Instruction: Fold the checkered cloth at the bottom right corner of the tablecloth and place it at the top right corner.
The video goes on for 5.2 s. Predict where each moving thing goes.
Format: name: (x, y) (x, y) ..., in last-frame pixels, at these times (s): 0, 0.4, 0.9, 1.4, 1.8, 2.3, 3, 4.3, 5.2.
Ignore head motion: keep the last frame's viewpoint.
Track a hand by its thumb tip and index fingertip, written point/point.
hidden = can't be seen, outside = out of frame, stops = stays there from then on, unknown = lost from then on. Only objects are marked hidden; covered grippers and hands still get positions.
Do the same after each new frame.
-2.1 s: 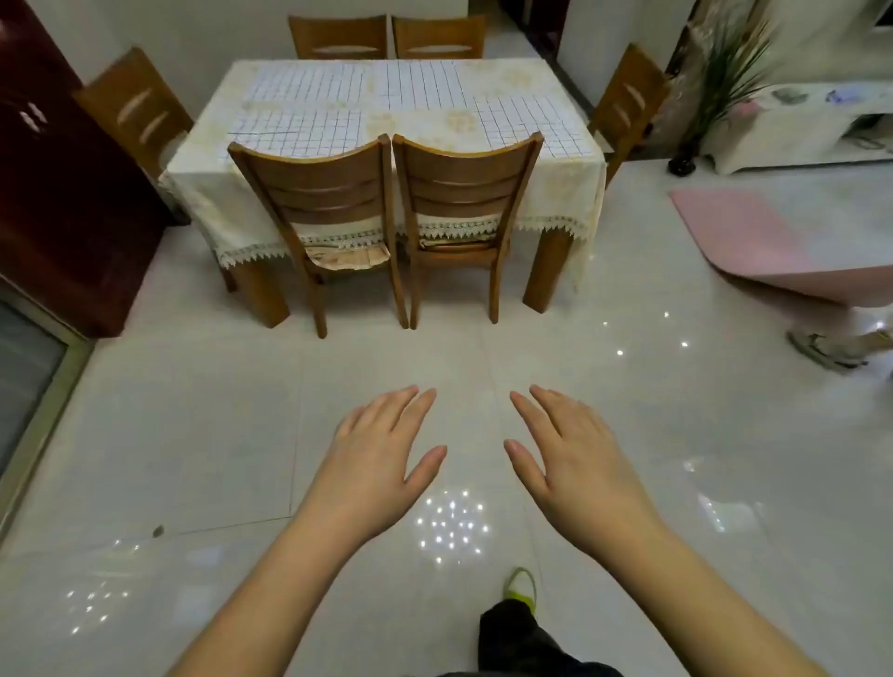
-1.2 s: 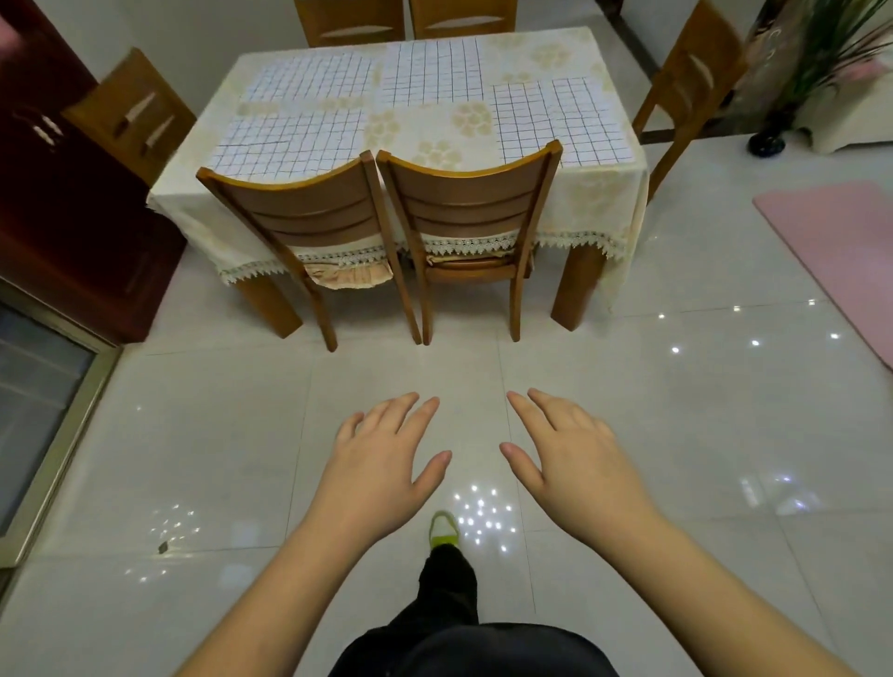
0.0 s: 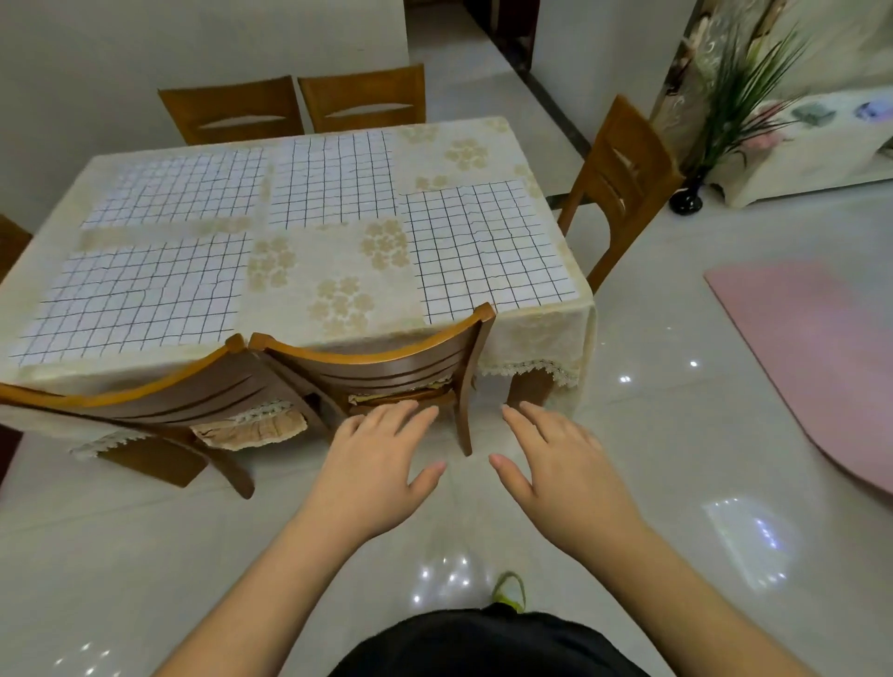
white checkered cloth: (487, 247) (487, 247) (487, 247) (487, 247) (487, 247) (487, 247) (482, 240) (483, 228) (465, 223)
left hand: (446, 454)/(439, 395) (462, 345)/(451, 315) (442, 272)/(443, 256) (460, 235)/(457, 227) (461, 235)/(459, 231) (459, 248)/(460, 244) (464, 250)/(460, 244) (447, 236)/(455, 228) (406, 224)/(404, 222)
right hand: (494, 452)/(501, 401) (508, 330)/(513, 306) (464, 254)/(473, 237) (486, 231)/(489, 223) (502, 242)/(498, 228) (500, 246)/(497, 240) (499, 240)/(499, 236) (503, 231)/(505, 226) (521, 219)/(525, 219)

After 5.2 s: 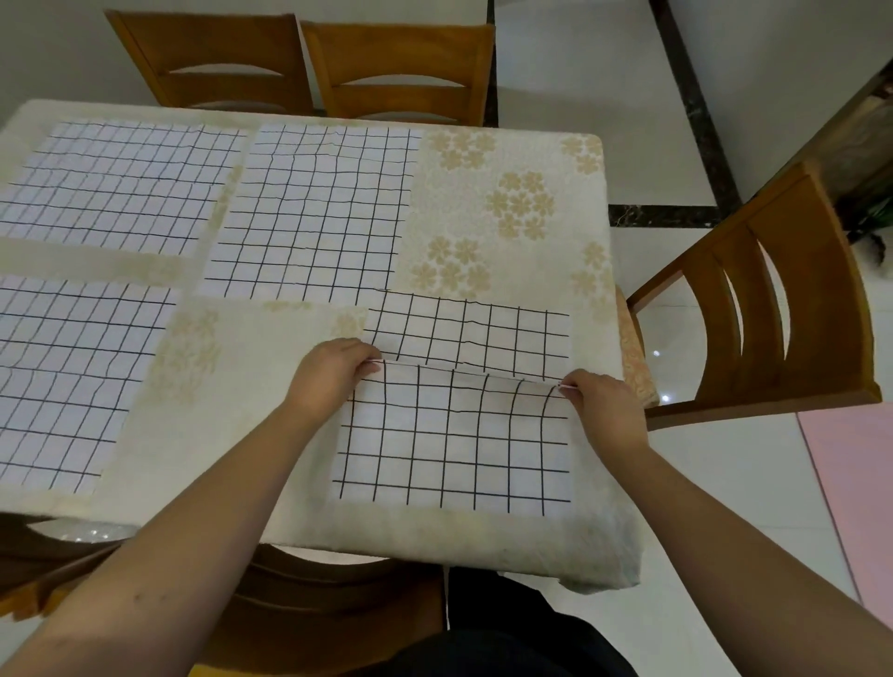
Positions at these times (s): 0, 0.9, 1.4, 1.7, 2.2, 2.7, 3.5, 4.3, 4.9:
white checkered cloth: (466, 389) (427, 376) (431, 446) (434, 445) (472, 455) (483, 458) (493, 451) (499, 455) (500, 455)
left hand: (375, 365)/(373, 360) (291, 400)/(294, 397) (312, 491)/(316, 472) (328, 484)/(337, 467) (398, 494)/(411, 458) (482, 533)/(502, 492) (432, 437)/(426, 431) (452, 431)/(440, 425) (459, 442)/(458, 433)
right hand: (564, 391)/(569, 391) (569, 445)/(559, 426) (505, 547)/(491, 513) (453, 522)/(450, 479) (459, 510)/(452, 473) (509, 443)/(515, 451) (550, 452)/(555, 439) (547, 452)/(562, 445) (550, 453)/(565, 446)

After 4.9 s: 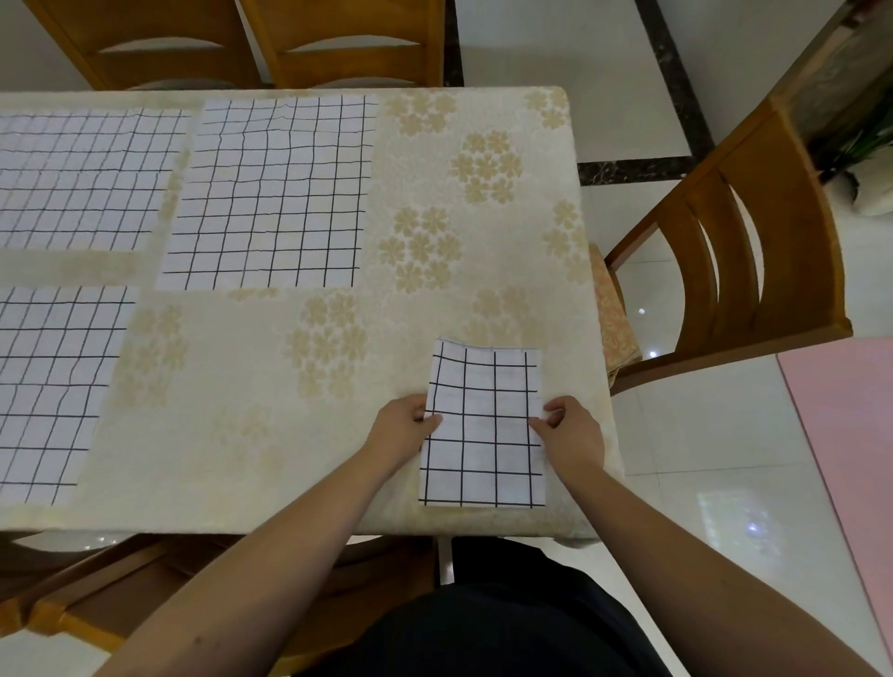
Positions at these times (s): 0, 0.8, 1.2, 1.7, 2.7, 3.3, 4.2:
white checkered cloth: (483, 424) (470, 413) (473, 413) (469, 441) (462, 444) (469, 448) (477, 413)
left hand: (440, 415)/(439, 406) (423, 410)/(426, 408) (416, 412)/(420, 417) (419, 420)/(426, 404) (444, 462)/(443, 416) (424, 420)/(426, 396) (425, 416)/(433, 407)
right hand: (532, 417)/(547, 409) (513, 409)/(508, 399) (525, 407)/(512, 400) (514, 406)/(515, 389) (477, 441)/(482, 408) (489, 420)/(502, 402) (516, 393)/(507, 393)

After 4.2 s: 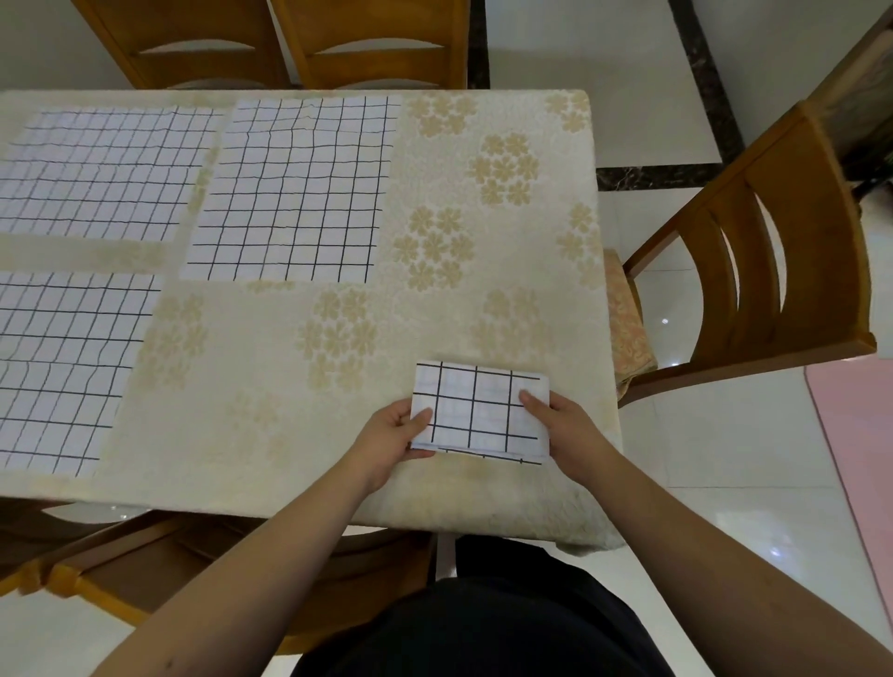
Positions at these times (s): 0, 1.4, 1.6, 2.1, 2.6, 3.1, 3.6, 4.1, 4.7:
white checkered cloth: (480, 412) (568, 576) (642, 596) (887, 632) outside outside outside outside outside
left hand: (429, 412)/(437, 404) (503, 532)/(499, 527) (571, 544)/(568, 539) (801, 562)/(808, 571) outside outside outside outside outside
right hand: (520, 394)/(511, 394) (643, 591)/(638, 582) (720, 618)/(715, 608) outside outside outside outside outside outside

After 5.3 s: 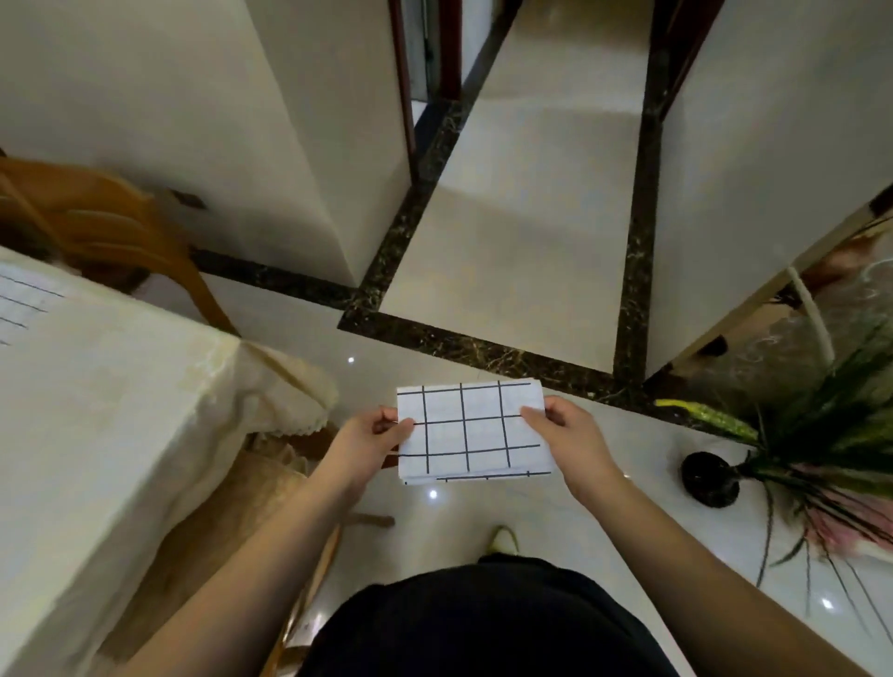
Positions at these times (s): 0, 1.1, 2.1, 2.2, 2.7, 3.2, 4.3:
white checkered cloth: (473, 430) (307, 320) (203, 339) (194, 347) (170, 382) (158, 380) (171, 386)
left hand: (411, 421)/(413, 423) (247, 334)/(254, 339) (153, 370)/(159, 372) (142, 377)/(147, 381) (116, 414)/(114, 425) (114, 413)/(96, 415) (159, 396)/(123, 393)
right hand: (524, 406)/(521, 403) (331, 285)/(326, 285) (210, 293)/(207, 298) (203, 303)/(204, 308) (178, 340)/(187, 340) (142, 329)/(160, 330) (163, 366)/(150, 358)

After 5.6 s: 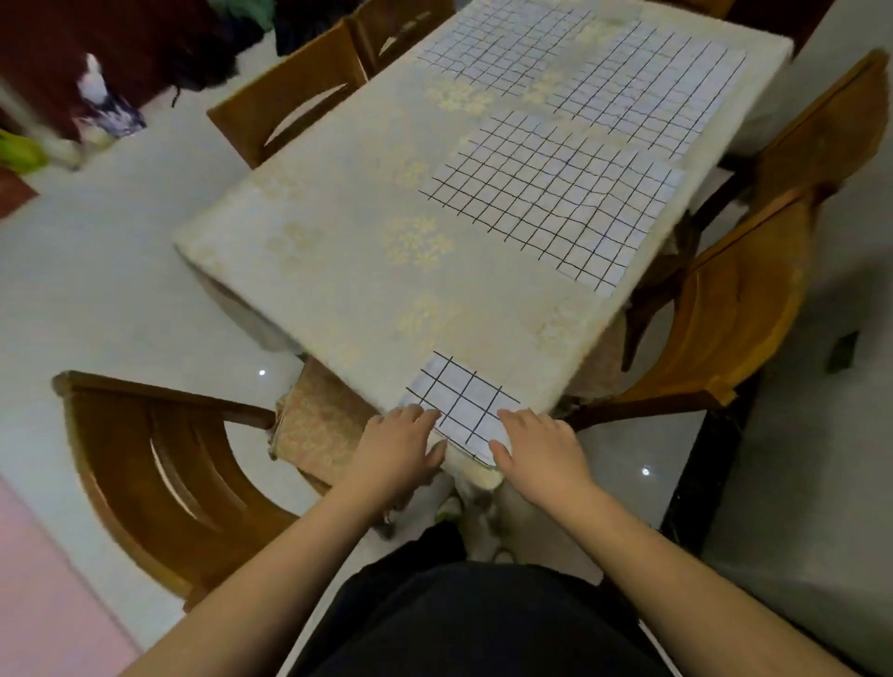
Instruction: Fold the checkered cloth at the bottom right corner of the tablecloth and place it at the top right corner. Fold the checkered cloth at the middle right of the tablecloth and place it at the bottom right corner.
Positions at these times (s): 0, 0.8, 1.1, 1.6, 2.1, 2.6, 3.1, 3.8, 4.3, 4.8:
left hand: (444, 437)/(436, 410) (345, 487)/(334, 453) (241, 535)/(234, 499) outside outside outside outside outside outside (30, 141)/(54, 136)
right hand: (491, 436)/(499, 405) (385, 471)/(397, 448) (280, 512)/(300, 487) outside/(16, 645) outside outside outside outside (9, 229)/(43, 225) (58, 145)/(87, 144)

